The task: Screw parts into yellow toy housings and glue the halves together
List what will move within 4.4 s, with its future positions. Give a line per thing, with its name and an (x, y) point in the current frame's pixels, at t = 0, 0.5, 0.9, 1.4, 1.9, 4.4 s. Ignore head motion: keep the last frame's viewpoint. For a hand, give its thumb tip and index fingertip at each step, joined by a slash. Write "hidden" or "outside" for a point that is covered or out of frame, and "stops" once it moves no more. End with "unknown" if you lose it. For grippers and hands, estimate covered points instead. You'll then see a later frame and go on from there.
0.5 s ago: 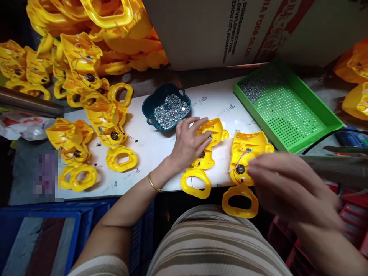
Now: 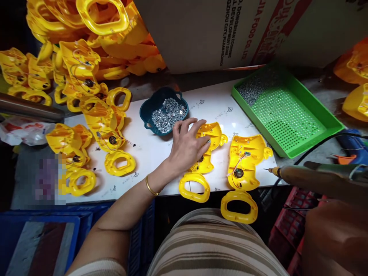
grey electric screwdriver: (328, 184) outside hidden outside outside hidden

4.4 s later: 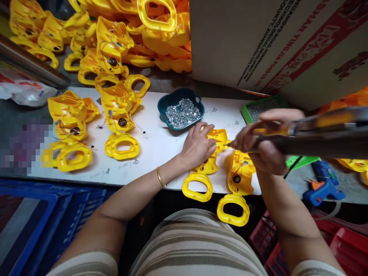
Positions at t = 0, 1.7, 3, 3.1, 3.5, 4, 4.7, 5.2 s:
grey electric screwdriver: hidden hidden (366, 233) (366, 233) (365, 228) (364, 215) (355, 208) outside
left hand: (215, 145)/(214, 145) (190, 108)/(184, 106) (242, 187)/(232, 184) (242, 187)/(232, 184) (241, 189)/(238, 178) (234, 215)/(245, 194) (234, 210)/(243, 194) (241, 220)/(244, 198)

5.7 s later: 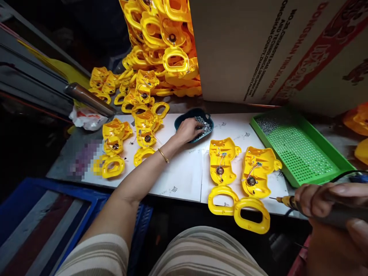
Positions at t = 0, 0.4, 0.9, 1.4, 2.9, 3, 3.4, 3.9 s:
grey electric screwdriver: (336, 211) outside outside hidden (366, 243) (364, 242) (360, 240) outside
left hand: (203, 130)/(203, 127) (198, 123)/(199, 121) (217, 144)/(216, 144) (248, 203)/(249, 200) (253, 209)/(253, 207) (253, 209)/(253, 207) (252, 209)/(254, 208) (257, 220)/(254, 199)
right hand: (355, 220)/(360, 200) outside/(341, 199) (363, 239)/(335, 198) unknown

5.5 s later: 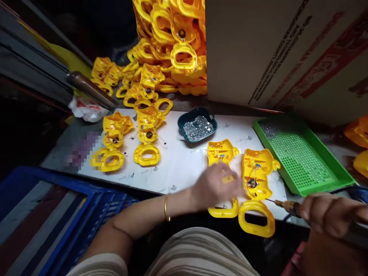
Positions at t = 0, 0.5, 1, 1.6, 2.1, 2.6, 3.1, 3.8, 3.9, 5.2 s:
grey electric screwdriver: hidden hidden hidden (334, 224) (326, 222) (310, 208) (288, 178) (298, 175) (298, 178) (306, 203)
left hand: (241, 191)/(236, 179) (207, 130)/(207, 130) (216, 146)/(217, 144) (235, 193)/(236, 191) (235, 195)/(237, 195) (225, 189)/(220, 166) (226, 189)/(216, 160) (227, 188)/(219, 161) (228, 191)/(219, 164) (203, 128)/(205, 128)

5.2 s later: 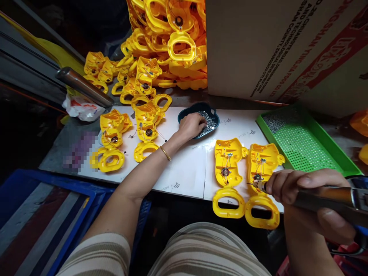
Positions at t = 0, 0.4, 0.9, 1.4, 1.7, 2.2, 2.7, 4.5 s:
grey electric screwdriver: (322, 199) (318, 199) (327, 202) (332, 194) (328, 197) (315, 190) (310, 191) (276, 175)
left hand: (204, 124)/(206, 124) (208, 125)/(209, 125) (201, 124)/(204, 123) (218, 158)/(221, 155) (229, 175)/(230, 161) (230, 179)/(233, 163) (230, 180)/(235, 164) (229, 186)/(216, 158)
right hand: (326, 215)/(305, 187) (322, 213)/(304, 185) (321, 214)/(304, 186) (343, 211)/(320, 180) (342, 211)/(317, 183) (300, 199)/(281, 187) (304, 200)/(282, 189) (240, 181)/(233, 170)

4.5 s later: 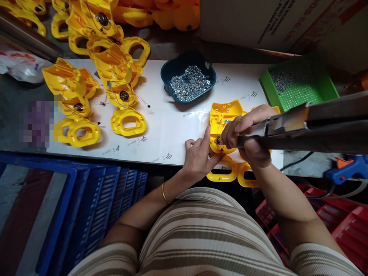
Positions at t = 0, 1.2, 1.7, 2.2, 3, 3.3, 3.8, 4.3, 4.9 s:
yellow toy housing half: (221, 138) (221, 131) (216, 114) (216, 112) (213, 109) stops
yellow toy housing half: (251, 166) (263, 145) (240, 147) (230, 147) (222, 145) stops
grey electric screwdriver: (308, 129) outside outside stops
blue hot glue gun: (348, 169) (348, 169) (348, 169) (360, 172) (327, 196) (298, 184) (292, 181) stops
left hand: (223, 154)/(210, 126) (230, 186)/(247, 169) (196, 149)/(207, 149) (190, 147)/(209, 144) (252, 173)/(263, 133) (250, 169)/(257, 137) stops
right hand: (242, 145)/(232, 134) outside outside (353, 175)/(363, 181) (300, 207)/(295, 188) (289, 198)/(275, 187) (284, 193)/(269, 185) (284, 196)/(271, 195) (280, 194)/(270, 193)

